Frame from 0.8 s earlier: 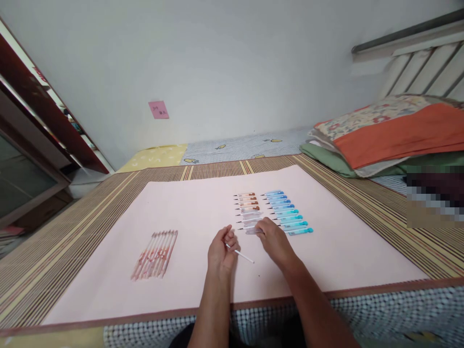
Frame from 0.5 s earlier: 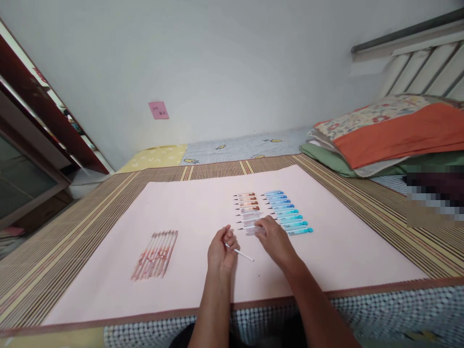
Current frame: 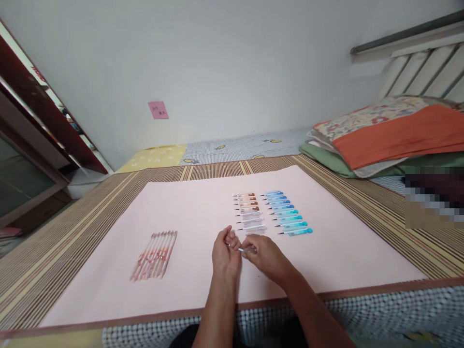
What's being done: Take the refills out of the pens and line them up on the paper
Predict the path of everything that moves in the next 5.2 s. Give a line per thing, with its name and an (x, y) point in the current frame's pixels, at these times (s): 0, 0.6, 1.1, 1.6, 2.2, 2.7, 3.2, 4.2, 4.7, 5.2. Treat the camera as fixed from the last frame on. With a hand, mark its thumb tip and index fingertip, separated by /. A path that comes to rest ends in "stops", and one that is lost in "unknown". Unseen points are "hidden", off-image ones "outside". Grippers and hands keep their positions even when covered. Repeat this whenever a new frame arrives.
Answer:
thin white pen refill: (241, 249) (254, 238) stops
translucent gray pen cap: (255, 232) (255, 232) (255, 232) (255, 232) (255, 232) (255, 232) (256, 232) (260, 246) (256, 239) (258, 239)
left hand: (231, 227)/(229, 228) (226, 228)/(227, 227) (231, 236)/(233, 236) (235, 237)/(237, 238) (237, 236)/(238, 238) (234, 235)/(238, 237) (234, 235)/(236, 237) (233, 229)/(234, 236) stops
right hand: (246, 252)/(244, 255) (263, 237)/(260, 240) (276, 233)/(276, 238) (271, 236)/(272, 239) (270, 234)/(272, 238) (271, 235)/(271, 237) (271, 237)/(266, 236) (271, 245)/(266, 248) (267, 239)/(261, 243) (267, 237)/(263, 244)

